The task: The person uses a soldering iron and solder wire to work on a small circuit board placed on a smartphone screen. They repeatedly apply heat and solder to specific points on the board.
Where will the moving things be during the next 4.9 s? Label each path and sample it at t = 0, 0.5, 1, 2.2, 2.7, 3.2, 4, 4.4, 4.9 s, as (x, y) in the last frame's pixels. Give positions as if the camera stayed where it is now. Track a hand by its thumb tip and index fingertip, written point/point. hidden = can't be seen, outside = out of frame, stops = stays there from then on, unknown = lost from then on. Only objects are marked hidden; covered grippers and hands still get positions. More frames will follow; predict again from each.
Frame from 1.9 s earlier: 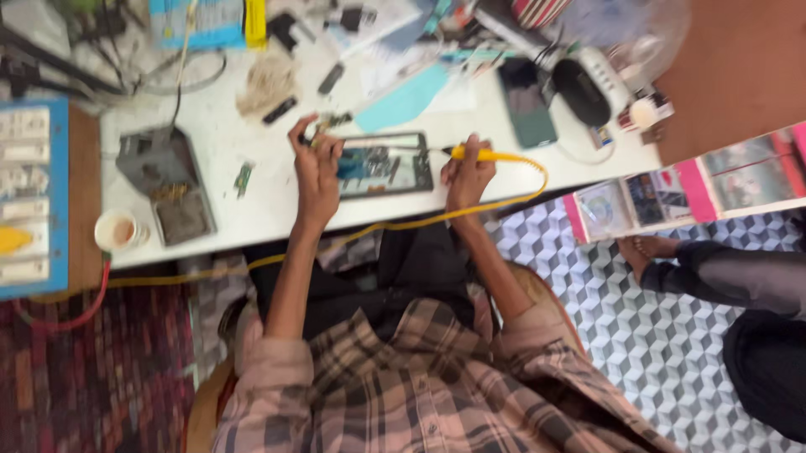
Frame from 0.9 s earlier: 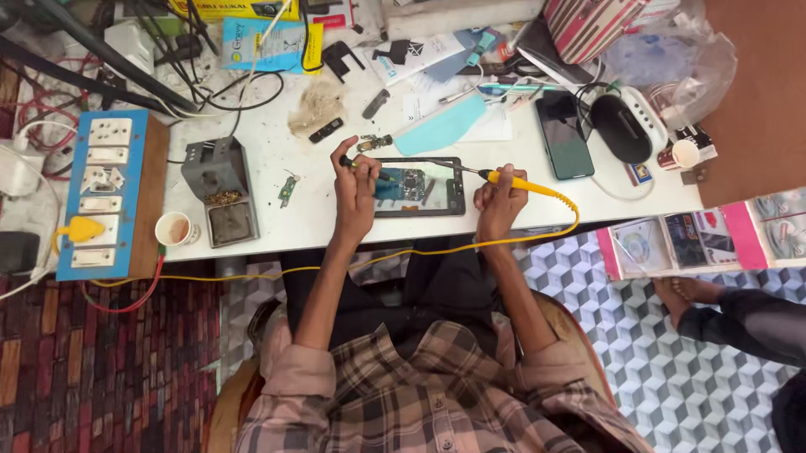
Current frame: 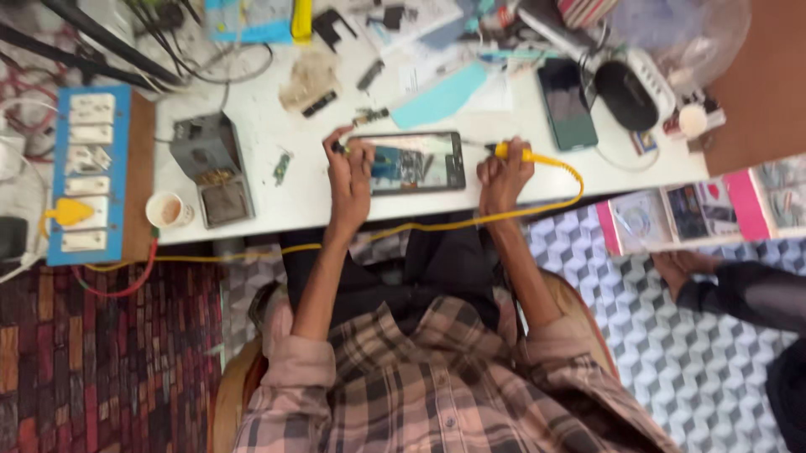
yellow soldering iron: (504, 150) (491, 161) (490, 166) (492, 164) (488, 163) (487, 162) (494, 153) (490, 159) (471, 127)
black and green screwdriver: (353, 155) (348, 152) (306, 162) (316, 161) (317, 157) stops
blue circuit board: (398, 165) (393, 159) (385, 157) (386, 169) stops
left hand: (356, 145)/(354, 125) (348, 146)/(348, 129) (297, 153)/(299, 144) (304, 153)/(311, 148) (308, 147)/(318, 141) (309, 150)/(320, 140) (312, 152)/(319, 135) stops
right hand: (520, 136)/(511, 151) (502, 147)/(498, 161) (501, 149)/(497, 162) (507, 148)/(501, 162) (505, 148)/(498, 163) (503, 147)/(496, 162) (512, 139)/(500, 151) (504, 142)/(498, 153) (452, 116)/(469, 140)

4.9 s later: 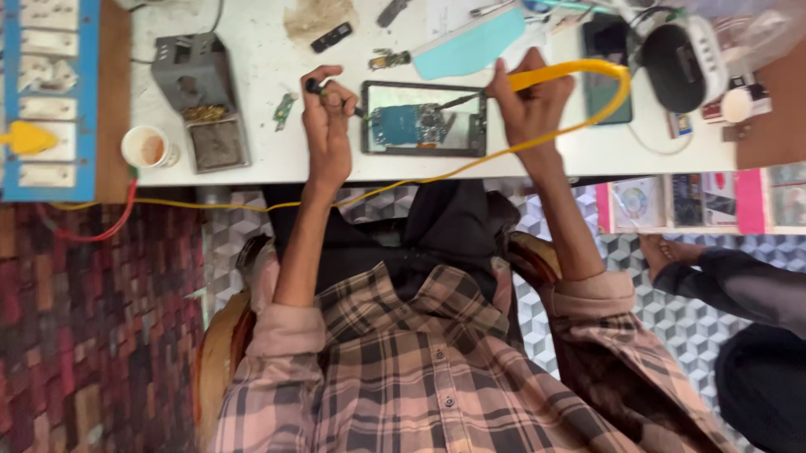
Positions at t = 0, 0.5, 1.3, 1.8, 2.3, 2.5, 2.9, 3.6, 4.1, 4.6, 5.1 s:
yellow soldering iron: (514, 83) (503, 108) (523, 116) (520, 119) (519, 117) (508, 125) (540, 123) (518, 118) (511, 99) (530, 96) (531, 113)
black and green screwdriver: (338, 99) (330, 101) (330, 95) (327, 104) (328, 97) (326, 99) (332, 104) (319, 94) (328, 105) (326, 95) (330, 95)
left hand: (331, 93)/(340, 74) (325, 93)/(327, 75) (324, 89)/(332, 69) (321, 94)/(327, 72) (319, 89)/(322, 57) (319, 92)/(318, 58) (322, 95)/(321, 61) (311, 87)/(312, 48) (320, 95)/(318, 60) (321, 89)/(320, 59) (320, 91)/(321, 67)
right hand: (494, 68)/(508, 99) (496, 86)/(505, 115) (539, 99)/(529, 119) (539, 99)/(529, 117) (536, 101)/(526, 120) (527, 108)/(523, 131) (563, 105)/(546, 119) (534, 104)/(527, 124) (495, 73)/(514, 104) (555, 77)/(535, 99) (541, 98)/(528, 115)

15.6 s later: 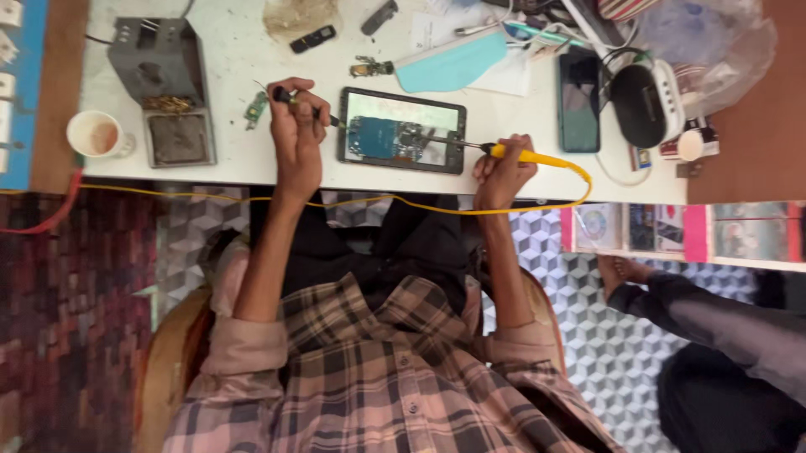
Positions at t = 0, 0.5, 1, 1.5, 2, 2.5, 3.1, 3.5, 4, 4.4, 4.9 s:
yellow soldering iron: (500, 151) (503, 154) (501, 148) (493, 123) (501, 130) (508, 145) (501, 150) (507, 137) (504, 148) stops
right hand: (521, 138)/(506, 153) (524, 133)/(509, 148) (523, 133)/(508, 148) (504, 103)/(511, 132) (508, 110)/(513, 140) (529, 129)/(515, 142) (518, 132)/(509, 151) (525, 119)/(514, 139) (525, 131)/(507, 146) stops

